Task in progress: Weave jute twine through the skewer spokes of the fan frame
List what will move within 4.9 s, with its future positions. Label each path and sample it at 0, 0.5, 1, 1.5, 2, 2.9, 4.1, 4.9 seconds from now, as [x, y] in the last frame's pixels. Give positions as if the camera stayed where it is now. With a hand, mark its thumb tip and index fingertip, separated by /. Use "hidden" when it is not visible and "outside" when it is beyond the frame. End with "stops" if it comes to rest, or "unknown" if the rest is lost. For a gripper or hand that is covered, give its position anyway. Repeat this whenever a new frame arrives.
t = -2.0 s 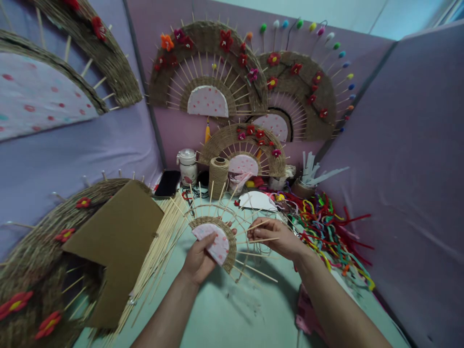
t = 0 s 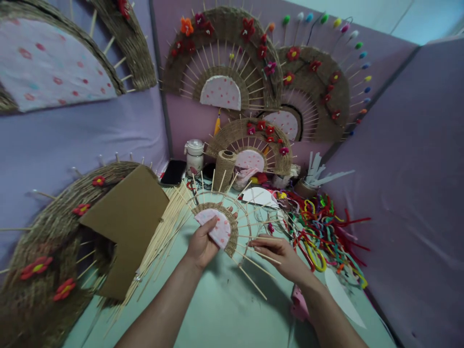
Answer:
small fan frame with skewer spokes and dotted center: [218, 221] [215, 220] [215, 219] [213, 216] [219, 193] [222, 197] [229, 208] [226, 203]
strand of jute twine: [251, 241] [252, 237] [255, 235] [263, 235] [271, 224] [275, 211] [257, 206] [270, 215]
left hand: [218, 217]/[224, 208] [215, 214]/[219, 207] [216, 215]/[218, 206] [213, 212]/[214, 207] [221, 190]/[223, 182] [223, 194]/[222, 192] [232, 204]/[230, 203] [228, 198]/[226, 198]
right hand: [255, 248]/[246, 246] [258, 246]/[252, 241] [261, 244]/[254, 240] [272, 240]/[265, 238] [277, 224]/[271, 222] [295, 202]/[292, 205] [271, 200]/[257, 201] [278, 214]/[276, 214]

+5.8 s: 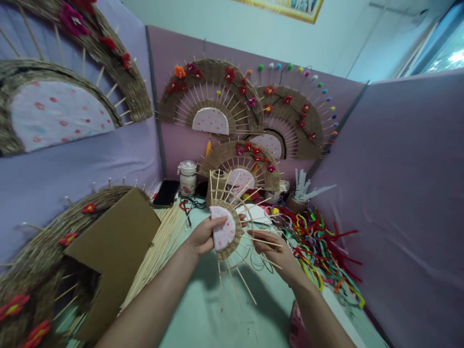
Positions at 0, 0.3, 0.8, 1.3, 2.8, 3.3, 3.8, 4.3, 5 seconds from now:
small fan frame with skewer spokes and dotted center: [229, 224] [229, 225] [227, 224] [222, 222] [220, 218] [218, 215] [209, 210] stops
strand of jute twine: [251, 237] [254, 240] [258, 241] [264, 238] [252, 240] [256, 241] [252, 239] [239, 241] [236, 240]
left hand: [229, 219]/[233, 216] [227, 221]/[233, 217] [226, 219]/[228, 213] [220, 218]/[220, 213] [219, 211]/[224, 202] [216, 210]/[216, 204] [207, 205]/[206, 200] [208, 203]/[213, 194] [206, 204]/[212, 194]
right hand: [254, 242]/[247, 234] [257, 241]/[251, 231] [264, 240]/[256, 233] [276, 238]/[268, 237] [260, 246]/[251, 238] [266, 244]/[256, 239] [258, 241]/[252, 236] [248, 245]/[241, 241] [241, 248]/[241, 232]

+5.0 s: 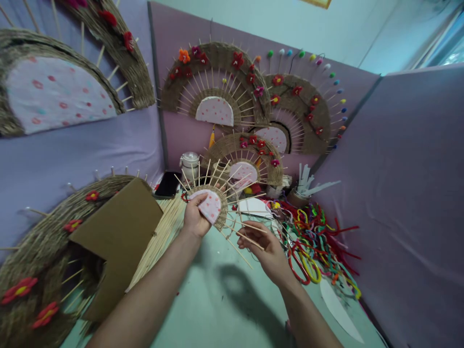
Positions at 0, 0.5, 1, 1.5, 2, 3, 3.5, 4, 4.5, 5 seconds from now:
small fan frame with skewer spokes and dotted center: [212, 201] [217, 204] [223, 199] [225, 199] [211, 192] [216, 199] [215, 199] [216, 199] [221, 198] [232, 205]
strand of jute twine: [239, 231] [244, 228] [256, 228] [255, 229] [264, 235] [251, 236] [252, 234] [251, 231] [264, 238] [268, 233]
left hand: [210, 195]/[215, 186] [214, 197]/[220, 188] [235, 207]/[247, 203] [234, 202]/[253, 207] [223, 198]/[234, 193] [223, 197]/[241, 196] [223, 197]/[236, 195] [227, 199]/[234, 194] [232, 200]/[244, 204] [238, 204]/[255, 212]
right hand: [245, 239]/[244, 224] [249, 229]/[245, 228] [262, 227]/[255, 224] [260, 240]/[254, 231] [275, 239]/[272, 237] [256, 245]/[248, 232] [255, 244]/[249, 231] [254, 242]/[250, 232] [272, 238]/[270, 240] [273, 229]/[270, 232]

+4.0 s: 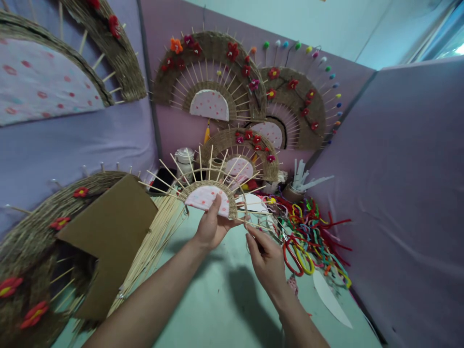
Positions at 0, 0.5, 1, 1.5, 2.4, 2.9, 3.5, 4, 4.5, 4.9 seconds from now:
small fan frame with skewer spokes and dotted center: [210, 195] [216, 194] [226, 201] [227, 203] [214, 199] [217, 201] stops
strand of jute twine: [246, 226] [260, 233] [264, 228] [259, 228] [252, 222] [254, 225] [259, 233] stops
pink hot glue gun: [291, 288] [291, 288] [291, 288] [291, 288] [291, 288] [291, 288] [296, 307] [317, 288] [283, 268] [278, 267]
left hand: [221, 194]/[229, 190] [227, 195]/[239, 199] [232, 200]/[250, 207] [234, 201]/[248, 204] [226, 198]/[230, 192] [227, 200]/[231, 195] [224, 197]/[227, 194] [223, 199]/[229, 199] [227, 200]/[229, 197] [228, 201]/[232, 200]
right hand: [249, 237]/[245, 227] [267, 233]/[264, 235] [267, 223]/[264, 226] [253, 225]/[250, 224] [255, 225]/[253, 227] [256, 225]/[253, 229] [302, 330]/[302, 304] [314, 301]/[305, 290] [273, 275]/[267, 267] [270, 277]/[264, 272]

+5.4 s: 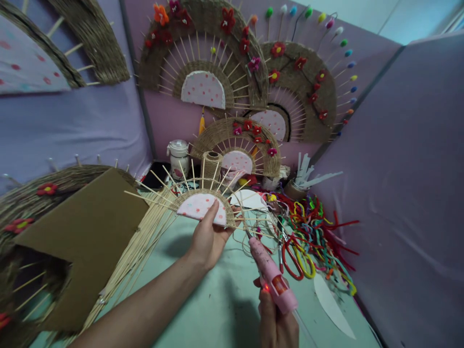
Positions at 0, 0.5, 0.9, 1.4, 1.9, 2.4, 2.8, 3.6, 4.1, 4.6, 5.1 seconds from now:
small fan frame with skewer spokes and dotted center: [204, 203] [205, 203] [205, 203] [204, 203] [211, 205] [206, 207] [210, 204] [208, 205] [215, 207] [217, 208] [221, 209]
strand of jute twine: [245, 236] [245, 236] [245, 236] [245, 236] [245, 236] [245, 236] [257, 247] [254, 248] [257, 244] [259, 246] [263, 246]
pink hot glue gun: [273, 277] [273, 276] [272, 275] [287, 294] [298, 332] stops
left hand: [220, 202]/[224, 197] [220, 202]/[225, 199] [219, 201]/[224, 200] [217, 200]/[226, 199] [226, 205]/[232, 203] [226, 210]/[226, 199] [230, 208]/[232, 201] [230, 209]/[229, 200] [236, 212]/[237, 209] [240, 215]/[246, 212] [240, 213]/[251, 213]
right hand: [263, 288]/[257, 281] [262, 292]/[260, 281] [265, 290]/[260, 278] [286, 304]/[283, 292] [309, 322]/[305, 301] [276, 258]/[265, 242] [267, 252]/[259, 252] [263, 254]/[257, 251] [265, 245]/[264, 245] [266, 245]/[267, 248] [266, 245]/[271, 247]

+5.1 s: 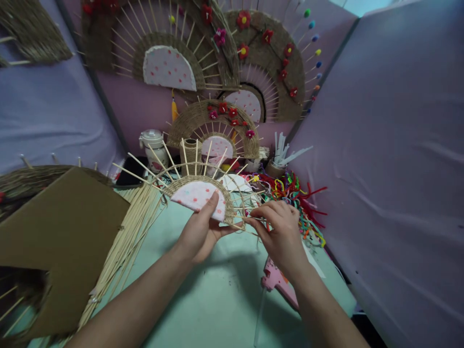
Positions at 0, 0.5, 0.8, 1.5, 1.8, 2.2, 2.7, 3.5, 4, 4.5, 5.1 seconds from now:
small fan frame with skewer spokes and dotted center: [202, 192] [204, 195] [201, 194] [201, 195] [204, 196] [204, 198] [192, 194] [191, 195] [192, 196] [192, 196] [198, 199]
strand of jute twine: [244, 219] [248, 220] [261, 206] [246, 216] [246, 217] [243, 217] [238, 219] [239, 220] [240, 221] [239, 220] [244, 221]
left hand: [219, 193]/[231, 192] [218, 192]/[230, 193] [214, 191]/[226, 192] [213, 192]/[228, 193] [217, 195]/[230, 196] [219, 198]/[229, 195] [210, 194]/[215, 186] [213, 197]/[219, 189] [215, 198]/[219, 191] [215, 198]/[220, 193] [219, 201]/[223, 194]
right hand: [247, 218]/[252, 219] [252, 219]/[252, 222] [283, 211]/[273, 207] [253, 222]/[250, 216] [248, 216]/[247, 216] [240, 218]/[240, 217] [244, 227]/[243, 227] [242, 222]/[244, 228] [243, 223]/[249, 224] [243, 222]/[248, 222] [248, 225]/[251, 222]

